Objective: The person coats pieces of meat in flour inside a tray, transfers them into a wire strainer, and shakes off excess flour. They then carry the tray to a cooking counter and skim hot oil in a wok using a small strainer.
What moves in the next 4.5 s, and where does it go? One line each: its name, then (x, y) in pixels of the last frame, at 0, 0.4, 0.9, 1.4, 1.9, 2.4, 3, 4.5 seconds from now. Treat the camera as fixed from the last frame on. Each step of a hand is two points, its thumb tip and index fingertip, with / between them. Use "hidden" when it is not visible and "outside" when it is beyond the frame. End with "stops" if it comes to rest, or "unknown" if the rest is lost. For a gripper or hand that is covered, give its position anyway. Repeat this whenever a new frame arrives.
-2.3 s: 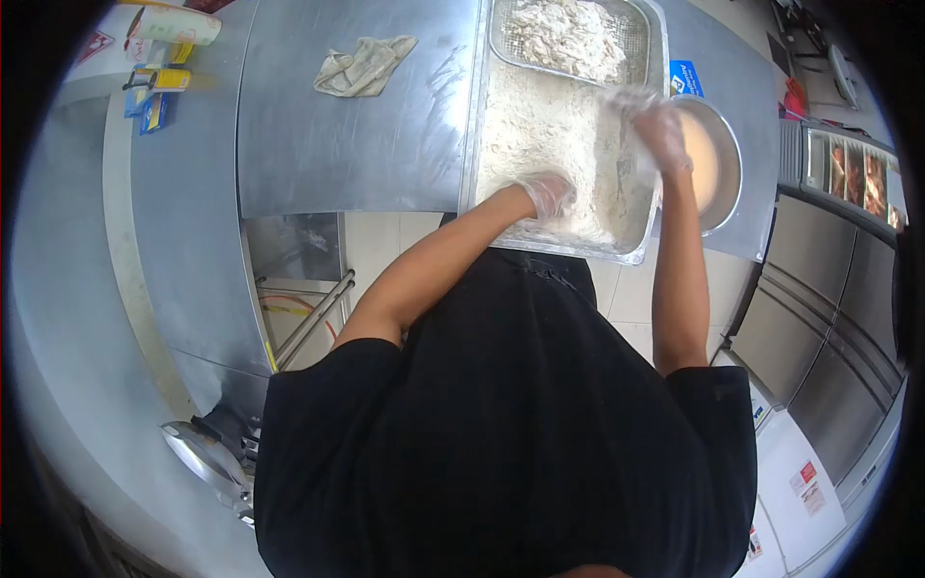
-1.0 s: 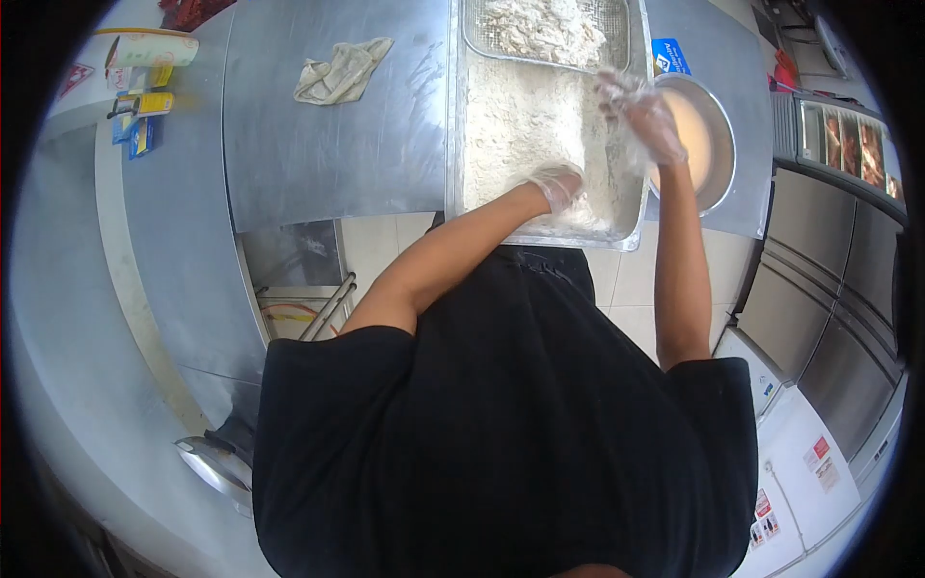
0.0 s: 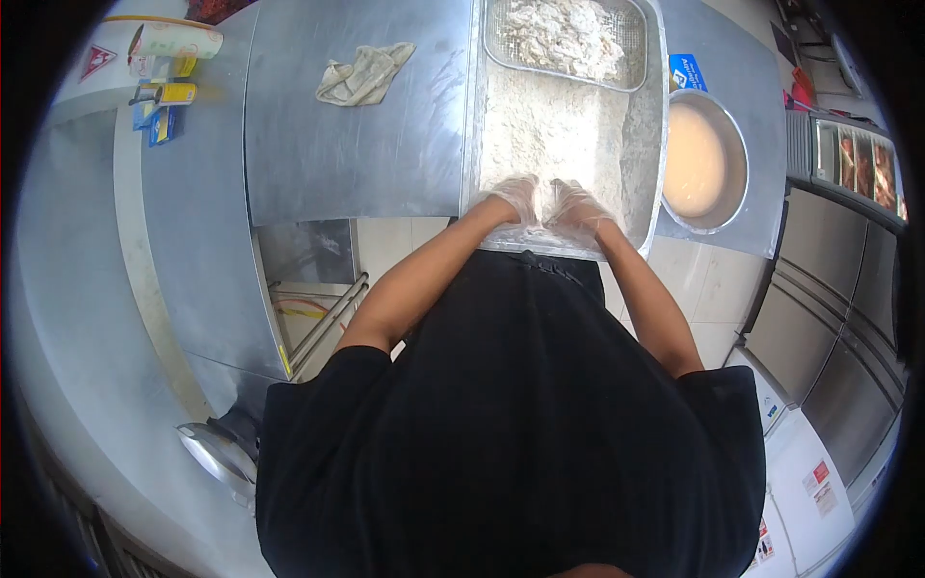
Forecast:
left hand: (536, 214)/(538, 185) (546, 148)/(527, 145) (532, 163)/(516, 147) (523, 161)/(526, 141) (538, 117)/(536, 111) (542, 126)/(541, 124) (559, 185)/(549, 184) (541, 198)/(546, 180)
right hand: (552, 211)/(553, 182) (599, 155)/(606, 155) (540, 163)/(539, 122) (595, 163)/(599, 156) (617, 147)/(624, 149) (609, 172)/(609, 165) (551, 194)/(559, 179) (563, 192)/(555, 169)

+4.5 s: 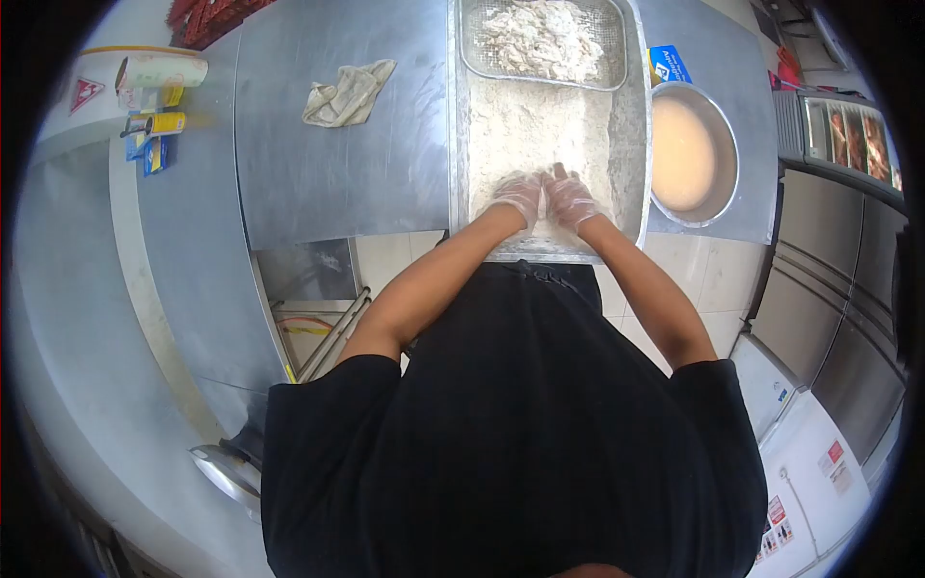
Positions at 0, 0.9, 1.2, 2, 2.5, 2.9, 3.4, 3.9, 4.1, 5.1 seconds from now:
rectangular wire basket: (543, 39) (543, 39) (543, 39) (543, 39) (546, 33) (581, 143) (561, 160) (560, 157) (560, 151) (597, 142)
pile of floured meat pieces: (542, 40) (542, 40) (542, 40) (542, 40) (545, 39) (590, 144) (566, 153) (561, 151) (567, 149) (582, 122)
left hand: (530, 205)/(534, 187) (538, 141)/(517, 129) (524, 151)/(524, 146) (510, 129)/(530, 131) (517, 143)/(523, 146) (462, 152)/(481, 156) (474, 145)/(484, 158) (483, 135)/(482, 147) (476, 119)/(484, 131) (483, 121)/(492, 128)
right hand: (552, 197)/(543, 175) (611, 133)/(596, 130) (577, 163)/(575, 153) (541, 173)/(540, 158) (558, 70)/(554, 68) (638, 147)/(634, 142) (621, 137)/(622, 144) (618, 136)/(619, 140) (630, 135)/(635, 138) (664, 147)/(655, 148)

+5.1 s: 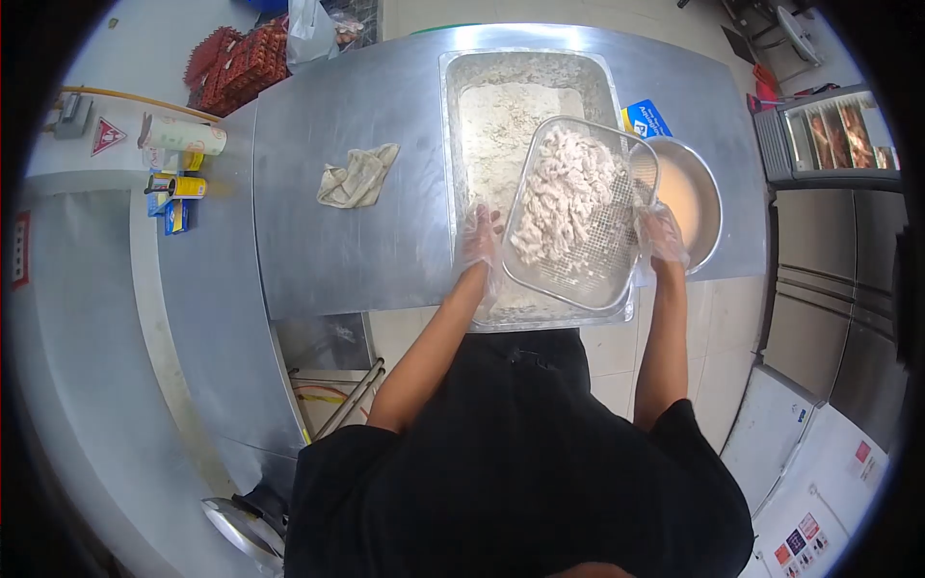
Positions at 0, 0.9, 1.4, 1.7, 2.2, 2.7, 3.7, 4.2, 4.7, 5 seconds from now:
rectangular metal flour tray: (538, 179) (538, 179) (538, 179) (538, 179) (538, 179) (535, 196) (444, 382) (462, 555) outside outside
rectangular wire basket: (581, 212) (527, 122) (527, 122) (527, 122) (527, 122) (522, 131) (371, 394) outside outside outside
pile of floured meat pieces: (567, 195) (532, 112) (532, 112) (532, 112) (532, 112) (525, 121) (361, 388) outside outside outside
left hand: (478, 204)/(487, 208) (517, 233)/(516, 227) (543, 237)/(530, 227) (604, 274)/(584, 258) (553, 277)/(546, 274) (487, 257)/(451, 233) (464, 488)/(452, 486) outside outside outside
right hand: (643, 208)/(636, 208) (561, 205)/(557, 195) (613, 192)/(562, 187) (618, 199)/(569, 184) (582, 217)/(584, 197) (630, 234)/(642, 212) (531, 374)/(520, 355) (453, 559)/(445, 561) outside outside

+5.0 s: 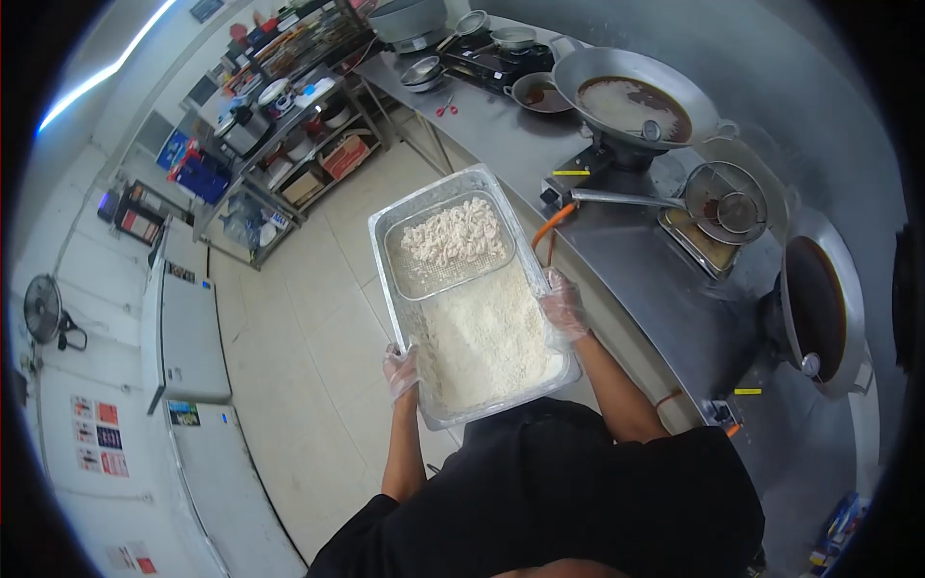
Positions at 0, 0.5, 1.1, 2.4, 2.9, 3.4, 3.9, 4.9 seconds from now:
rectangular metal flour tray: (473, 296) (470, 165) (487, 129) stops
rectangular wire basket: (449, 246) (466, 133) (469, 106) stops
pile of floured meat pieces: (452, 236) (470, 129) (471, 104) stops
left hand: (416, 348)/(410, 350) (424, 162)/(419, 164) (462, 134)/(457, 142) (497, 115)/(493, 116) (482, 119)/(486, 124) (483, 115)/(486, 100) (490, 125)/(489, 108) (566, 136)/(572, 132)
right hand: (540, 295)/(543, 281) (522, 162)/(524, 160) (511, 122)/(510, 110) (518, 111)/(522, 114) (479, 127)/(484, 125) (522, 120)/(525, 120) (561, 112)/(565, 120) (696, 237)/(697, 238)

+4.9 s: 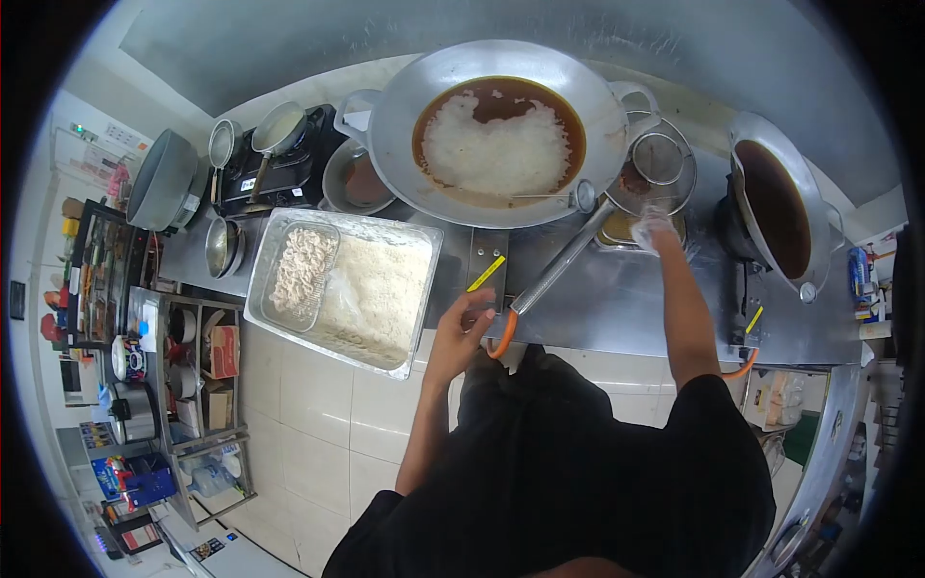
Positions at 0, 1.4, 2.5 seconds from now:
small round mesh strainer: (658, 158) (477, 131) (553, 132)
left hand: (492, 316)/(489, 294) (368, 343)/(373, 325) (361, 329)/(369, 314)
right hand: (643, 224)/(641, 221) (534, 166)/(528, 160) (628, 156)/(627, 148)

